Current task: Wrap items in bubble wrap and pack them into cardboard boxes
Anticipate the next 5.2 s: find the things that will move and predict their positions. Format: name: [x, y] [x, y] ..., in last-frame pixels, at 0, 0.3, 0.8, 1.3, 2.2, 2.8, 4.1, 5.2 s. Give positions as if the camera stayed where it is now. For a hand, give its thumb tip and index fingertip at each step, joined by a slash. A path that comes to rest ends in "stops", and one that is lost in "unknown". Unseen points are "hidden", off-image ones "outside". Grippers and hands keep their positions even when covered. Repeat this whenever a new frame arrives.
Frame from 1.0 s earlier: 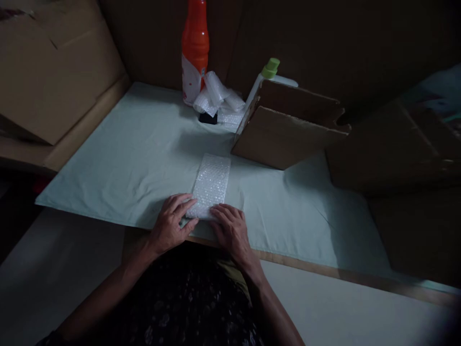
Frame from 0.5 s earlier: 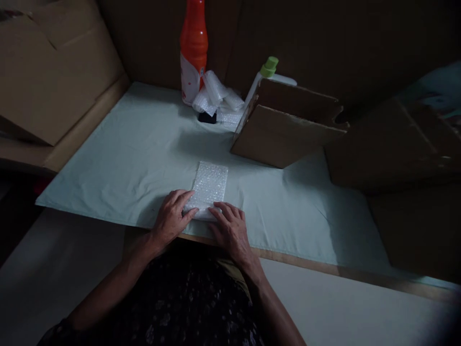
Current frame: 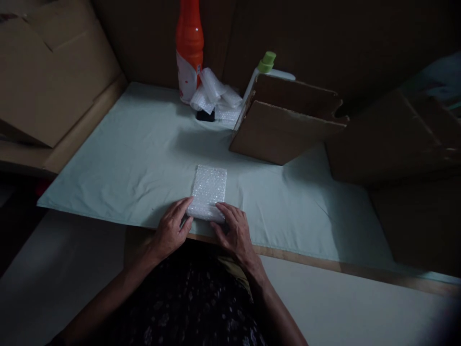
bubble wrap sheet: [207, 195] [209, 197] [207, 197] [201, 206] [212, 207] [237, 219] hidden [227, 192]
cardboard box with red packets: [284, 121] [284, 121] [284, 121] [284, 121] [284, 121] [284, 121] [245, 190] [245, 182]
left hand: [190, 216]/[196, 197] [193, 217]/[201, 204] [195, 204]/[195, 194] [202, 218]/[208, 206] [215, 220]/[205, 194] [230, 225]/[234, 214] [185, 202]/[199, 200] [191, 202]/[171, 170]
right hand: [213, 222]/[213, 205] [215, 224]/[213, 205] [215, 216]/[211, 203] [211, 215]/[208, 209] [210, 223]/[213, 202] [247, 217]/[242, 204] unknown

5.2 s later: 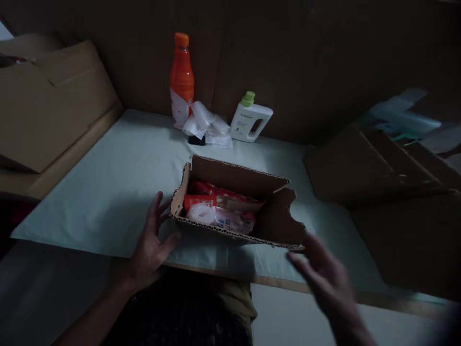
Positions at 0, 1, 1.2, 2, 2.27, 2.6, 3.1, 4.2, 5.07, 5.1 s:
cardboard box with red packets: [234, 207] [145, 147] [132, 131] [117, 105] [116, 105] [116, 104] [114, 107] stops
cardboard box with snack bag: [354, 166] [354, 166] [354, 166] [354, 166] [354, 166] [354, 166] [354, 166] hidden [223, 195] [223, 196]
left hand: [181, 229]/[162, 196] [136, 179]/[116, 161] [125, 159]/[107, 144] [124, 138]/[120, 131] [121, 139]/[116, 133] [122, 140]/[119, 134] [125, 145]/[121, 138] [162, 192]/[160, 186] [191, 219]/[183, 190] [194, 219]/[184, 191]
right hand: [293, 248]/[293, 231] [175, 158]/[181, 147] unknown

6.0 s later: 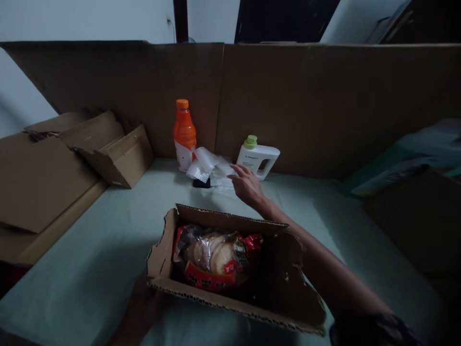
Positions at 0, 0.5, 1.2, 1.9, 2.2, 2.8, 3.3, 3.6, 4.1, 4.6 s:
cardboard box with snack bag: [227, 266] [226, 267] [225, 270] [218, 218] stops
bubble wrap sheet: [205, 159] [268, 175] [307, 268] [307, 268] [294, 285] outside [210, 341] [212, 326] [214, 334] [214, 332]
right hand: [234, 181]/[226, 180] [282, 181]/[277, 184] [291, 331]/[291, 284] [331, 293]/[301, 252] [309, 297]/[293, 297] [254, 313]/[240, 315] outside outside/[234, 314] outside outside/[219, 344]

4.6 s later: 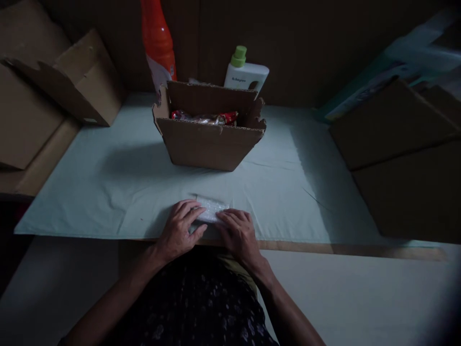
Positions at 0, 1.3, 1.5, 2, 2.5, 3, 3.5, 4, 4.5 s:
cardboard box with snack bag: [207, 128] [207, 128] [207, 128] [212, 126] [210, 129] [211, 130] [211, 126] [260, 129] [101, 152]
bubble wrap sheet: [210, 210] [207, 220] [216, 217] [290, 152] [253, 129] [248, 132] [243, 136] [243, 136] hidden
left hand: [203, 221]/[207, 209] [201, 223]/[200, 215] [194, 215]/[193, 196] [176, 142]/[189, 137] [178, 153]/[188, 147] [178, 150]/[187, 144] [174, 157]/[157, 129] [214, 162]/[204, 134] [101, 189]/[78, 181]
right hand: [218, 223]/[214, 217] [212, 229]/[209, 221] [221, 222]/[219, 221] [295, 160]/[289, 151] [265, 110]/[268, 114] [233, 139]/[235, 144] [267, 151]/[267, 140] [273, 158]/[273, 161] [138, 144]/[133, 123]

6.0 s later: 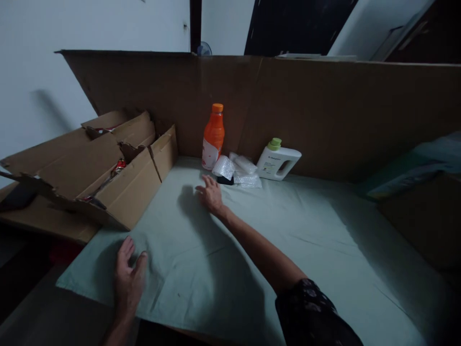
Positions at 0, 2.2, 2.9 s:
cardboard box with tissue packs: hidden outside [302, 257]
left hand: [145, 251]/[131, 238] [212, 277]/[205, 261] [260, 284]/[257, 252]
right hand: [199, 194]/[195, 191] outside [346, 310]/[339, 302]

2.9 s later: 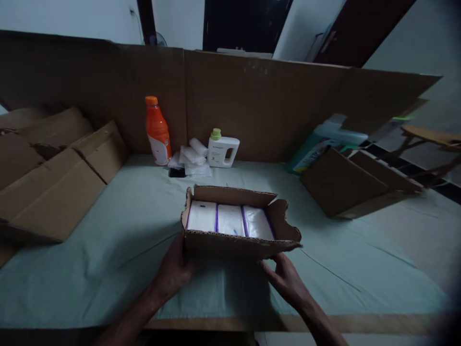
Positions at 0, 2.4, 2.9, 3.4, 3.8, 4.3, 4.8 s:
cardboard box with tissue packs: [234, 226] hidden hidden [189, 206] stops
bubble wrap sheet: [176, 161] [167, 171] [114, 177] [136, 341] [165, 327] [191, 266] [189, 270]
left hand: [194, 255]/[194, 229] [160, 172]/[155, 168] [109, 181]/[106, 186] [122, 337]/[123, 327] [138, 308]/[133, 312] [161, 257]/[165, 240] [159, 297]/[171, 276]

